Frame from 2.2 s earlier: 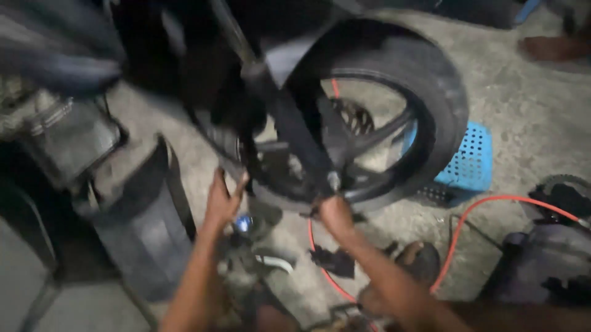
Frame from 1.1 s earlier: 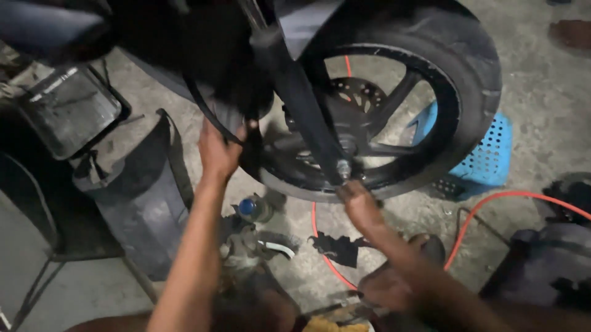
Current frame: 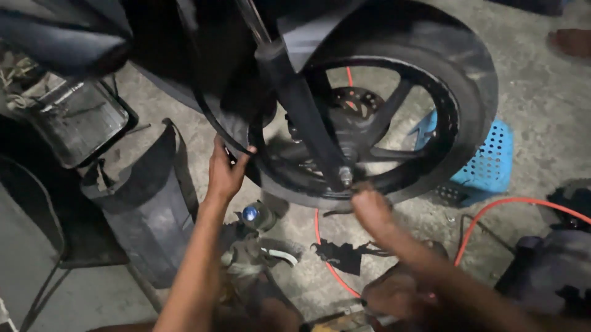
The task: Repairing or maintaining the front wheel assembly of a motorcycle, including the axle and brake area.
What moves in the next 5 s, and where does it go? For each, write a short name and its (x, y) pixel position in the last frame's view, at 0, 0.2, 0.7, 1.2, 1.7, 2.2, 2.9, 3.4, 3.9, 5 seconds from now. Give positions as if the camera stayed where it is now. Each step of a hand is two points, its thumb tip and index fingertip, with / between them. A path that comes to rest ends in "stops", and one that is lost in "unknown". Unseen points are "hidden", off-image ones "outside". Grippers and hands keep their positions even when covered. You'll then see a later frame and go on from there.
small dark rag: (359, 188) (353, 187) (365, 183) (312, 186) (311, 187) (346, 196) (335, 198) (353, 193) (322, 187) (308, 180)
left hand: (253, 148)/(222, 130) (255, 155)/(228, 140) (255, 138)/(225, 123) (261, 154)/(233, 139) (255, 146)/(229, 134) (255, 137)/(228, 122) (256, 139)/(223, 121) (255, 135)/(225, 118) (254, 136)/(225, 117) (261, 137)/(228, 118)
right hand: (359, 201)/(358, 201) (352, 198)/(352, 198) (368, 199)/(365, 204) (312, 189)/(313, 187) (309, 194)/(306, 192) (343, 202)/(346, 199) (330, 205)/(329, 191) (351, 205)/(349, 197) (326, 197)/(322, 195) (308, 201)/(302, 184)

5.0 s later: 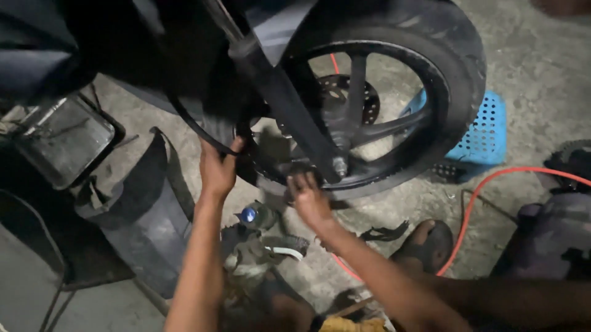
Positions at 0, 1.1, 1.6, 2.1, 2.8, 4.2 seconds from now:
small dark rag: (298, 175) (311, 181) (299, 177) (308, 179) (304, 175) (359, 174)
left hand: (242, 137)/(207, 121) (239, 136)/(203, 124) (240, 134)/(204, 118) (242, 135)/(206, 120) (241, 138)/(208, 124) (237, 150)/(201, 143)
right hand: (301, 196)/(293, 180) (309, 198)/(304, 181) (297, 192)/(292, 181) (309, 187)/(309, 180) (295, 183)/(293, 176) (365, 191)/(363, 189)

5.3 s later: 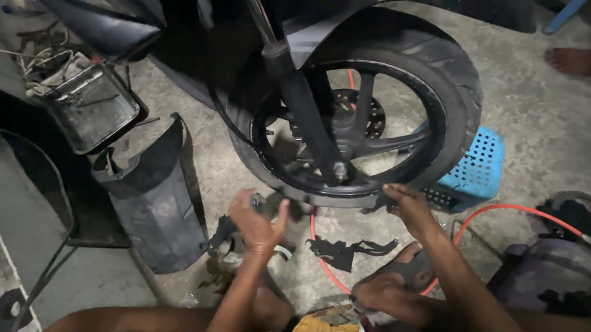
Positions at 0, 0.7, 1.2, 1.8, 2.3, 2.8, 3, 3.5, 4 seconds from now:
small dark rag: (388, 198) (378, 201) (383, 182) (362, 183) (369, 195) (362, 201) (365, 201) (394, 183) (400, 181)
clear plastic bottle with blue cap: (261, 207) (269, 213) (336, 226) (327, 242) (329, 258) (334, 260) (332, 260) (270, 216) (238, 208)
left hand: (288, 200)/(257, 189) (292, 211)/(268, 198) (353, 239)/(346, 205) (356, 241)/(347, 215) (359, 246)/(357, 232) (358, 238)/(358, 239) (356, 246)/(356, 239) (285, 222)/(276, 196) (257, 210)/(236, 194)
right hand: (380, 187)/(383, 186) (375, 192)/(377, 195) (383, 182)/(388, 173) (367, 194)/(357, 192) (371, 195)/(365, 197) (366, 202)/(359, 199) (369, 197)/(362, 200) (407, 179)/(400, 176) (415, 179)/(405, 173)

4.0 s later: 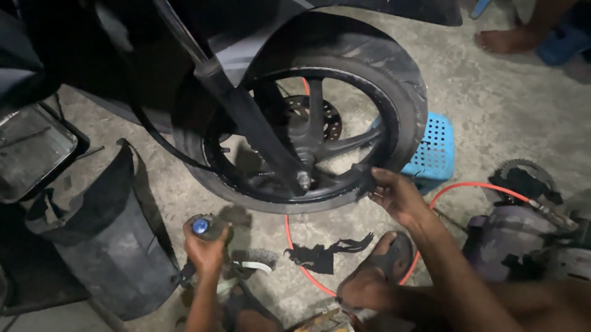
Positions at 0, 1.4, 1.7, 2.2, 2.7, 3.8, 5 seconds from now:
small dark rag: (364, 179) (329, 228) (334, 203) (353, 189) (354, 190) (339, 181) (343, 173)
clear plastic bottle with blue cap: (207, 232) (317, 288) (302, 265) (212, 223) (208, 227) (213, 221) (213, 221)
left hand: (228, 230)/(203, 218) (331, 238)/(331, 246) (322, 254)/(315, 238) (234, 220)/(207, 209) (216, 209)/(192, 207) (189, 135)/(161, 119) (188, 141)/(174, 129)
right hand: (377, 175)/(368, 170) (328, 219)/(323, 221) (340, 196)/(335, 193) (363, 179)/(357, 177) (366, 181)/(364, 178) (340, 198)/(338, 192) (339, 192)/(339, 172)

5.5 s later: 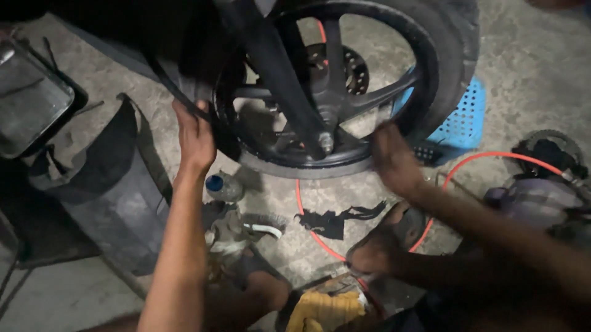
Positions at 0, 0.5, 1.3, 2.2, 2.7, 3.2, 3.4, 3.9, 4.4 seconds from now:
black motorcycle front wheel: (325, 96) (326, 97) (327, 99) (323, 101) (325, 98) (324, 101) (324, 105) stops
small dark rag: (381, 129) (375, 136) (366, 147) (360, 154) (363, 152) (349, 159) (339, 144) (338, 146) (341, 152)
left hand: (200, 104)/(184, 92) (203, 102)/(179, 88) (206, 94)/(182, 78) (206, 96)/(182, 81) (206, 95)/(183, 81) (206, 92)/(181, 77) (208, 93)/(180, 76) (208, 92)/(180, 78) (208, 96)/(180, 81)
right hand: (373, 159)/(377, 131) (410, 132)/(397, 111) (355, 165)/(353, 150) (367, 163)/(364, 149) (372, 156)/(375, 140) (359, 155)/(354, 149) (344, 144)/(341, 140) (345, 150)/(342, 144) (347, 148)/(343, 145)

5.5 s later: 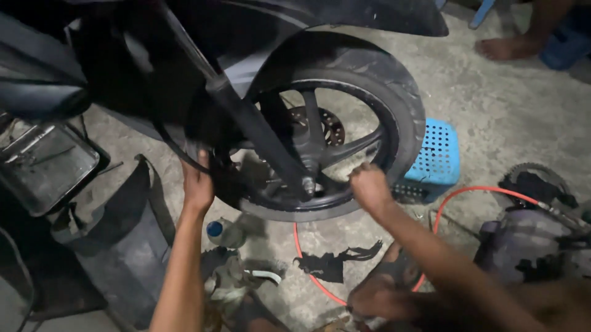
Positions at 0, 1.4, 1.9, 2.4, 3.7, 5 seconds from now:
small dark rag: (356, 172) (349, 175) (360, 169) hidden (374, 147) (330, 177)
right hand: (354, 181)/(353, 180) (347, 191)/(343, 186) (356, 188)/(358, 181) (371, 156)/(375, 155) (371, 165)/(378, 166) (336, 181)/(335, 173)

